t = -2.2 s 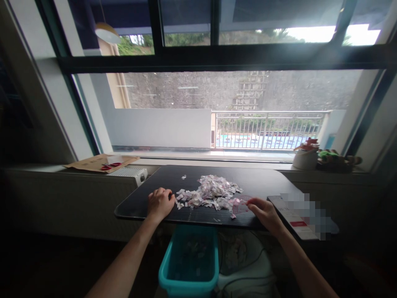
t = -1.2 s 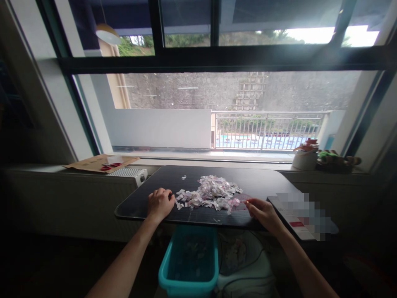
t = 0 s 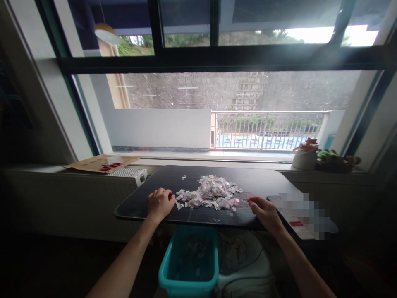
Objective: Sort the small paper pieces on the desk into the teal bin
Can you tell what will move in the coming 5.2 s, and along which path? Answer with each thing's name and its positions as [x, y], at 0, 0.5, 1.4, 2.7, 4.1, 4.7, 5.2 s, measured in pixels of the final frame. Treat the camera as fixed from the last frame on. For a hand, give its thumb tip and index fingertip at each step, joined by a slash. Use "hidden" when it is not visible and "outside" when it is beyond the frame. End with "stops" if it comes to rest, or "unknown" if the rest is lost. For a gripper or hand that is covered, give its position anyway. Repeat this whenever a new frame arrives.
clear pink plastic protractor: [243, 200] [236, 206] [231, 207] [212, 217] [241, 196] stops
left hand: [172, 195]/[171, 195] [172, 195]/[171, 195] [172, 196]/[172, 196] [172, 196]/[172, 195] [229, 208]/[228, 200] [216, 196]/[219, 196] [216, 199]/[220, 202]
right hand: [248, 201]/[246, 204] [244, 205]/[243, 208] [238, 216]/[237, 221] [220, 222]/[218, 230] [245, 201]/[242, 201] stops

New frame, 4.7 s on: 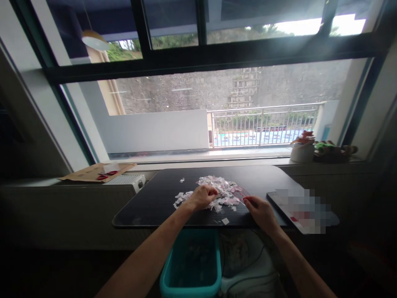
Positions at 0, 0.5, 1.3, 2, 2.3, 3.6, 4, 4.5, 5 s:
clear pink plastic protractor: [239, 195] [239, 196] [234, 206] [237, 215] [230, 205] [230, 204] [227, 211] [223, 210] [209, 212]
small square white paper scrap: [225, 221] [225, 221] [225, 221] [234, 235] hidden hidden hidden hidden hidden
left hand: [216, 196]/[219, 197] [216, 200]/[220, 202] [170, 199]/[171, 192] [172, 198]/[171, 192] [173, 199]/[173, 192] [174, 200]/[176, 197] [176, 200]/[178, 197] [176, 200]/[177, 198] [208, 215]/[210, 213]
right hand: [245, 200]/[242, 201] [245, 200]/[243, 201] [243, 212]/[240, 214] [245, 212]/[245, 218] [236, 208]/[235, 211] [235, 207]/[234, 210] [236, 219]/[234, 221] [228, 217]/[224, 221] [216, 213]/[214, 217]

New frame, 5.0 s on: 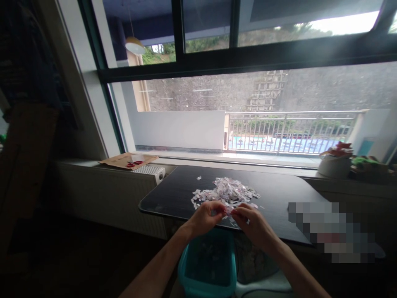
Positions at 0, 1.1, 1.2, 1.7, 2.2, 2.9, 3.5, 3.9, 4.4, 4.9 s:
clear pink plastic protractor: [227, 212] [216, 210] [219, 213] [218, 216] [226, 208] [218, 214] [216, 205] [212, 205] [212, 203] [215, 205]
left hand: [226, 214]/[228, 213] [209, 209]/[212, 209] [212, 211]/[216, 211] [211, 212]/[212, 214] [219, 207]/[222, 208] [210, 211]/[213, 212] [206, 205]/[211, 206] [203, 205]/[207, 206] [204, 204]/[208, 204] [208, 204]/[211, 206]
right hand: [235, 214]/[232, 218] [265, 207]/[260, 205] stops

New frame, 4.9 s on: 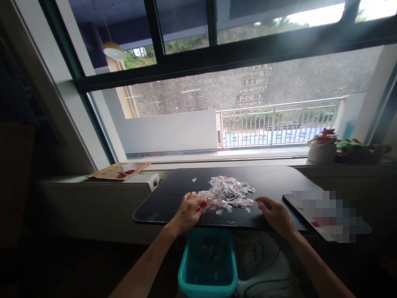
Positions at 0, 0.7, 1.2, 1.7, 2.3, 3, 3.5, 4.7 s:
clear pink plastic protractor: [211, 206] [207, 214] [208, 212] [208, 215] [203, 220] [194, 214] [194, 210] [204, 212]
left hand: [203, 206]/[207, 207] [198, 213]/[203, 214] [201, 211]/[204, 212] [198, 213]/[203, 214] [193, 219]/[198, 220] [183, 215]/[189, 215] [184, 213]/[190, 212] [192, 212]/[198, 211]

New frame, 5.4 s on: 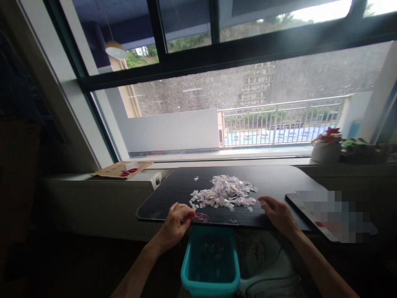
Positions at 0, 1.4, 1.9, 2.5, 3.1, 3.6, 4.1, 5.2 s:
clear pink plastic protractor: [200, 216] [247, 202] [258, 198] [259, 201] [261, 200] [256, 202] [253, 204] [255, 201]
left hand: [190, 219]/[195, 219] [226, 204]/[231, 200] [191, 195]/[191, 190] stops
right hand: [263, 202]/[257, 201] [259, 203]/[256, 203] [265, 199]/[262, 197] [269, 201]/[265, 200] [270, 201]/[266, 200] [266, 203]/[262, 202] stops

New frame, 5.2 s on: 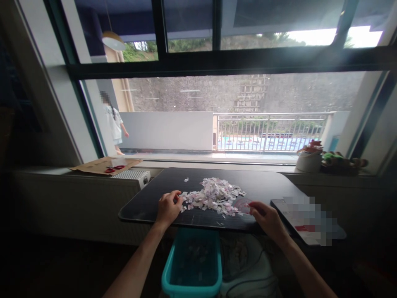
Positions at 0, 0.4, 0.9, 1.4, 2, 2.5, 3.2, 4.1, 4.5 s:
clear pink plastic protractor: [243, 205] [245, 208] [241, 213] [241, 215] [244, 219] [252, 206] [259, 208] [245, 211] [246, 218]
right hand: [252, 209]/[248, 207] [254, 210]/[250, 209] [250, 212]/[247, 212] [251, 215]/[247, 214] [252, 214]/[249, 215] [260, 207]/[257, 207] [266, 209]/[264, 208] [252, 213]/[250, 212] [254, 218]/[250, 217]

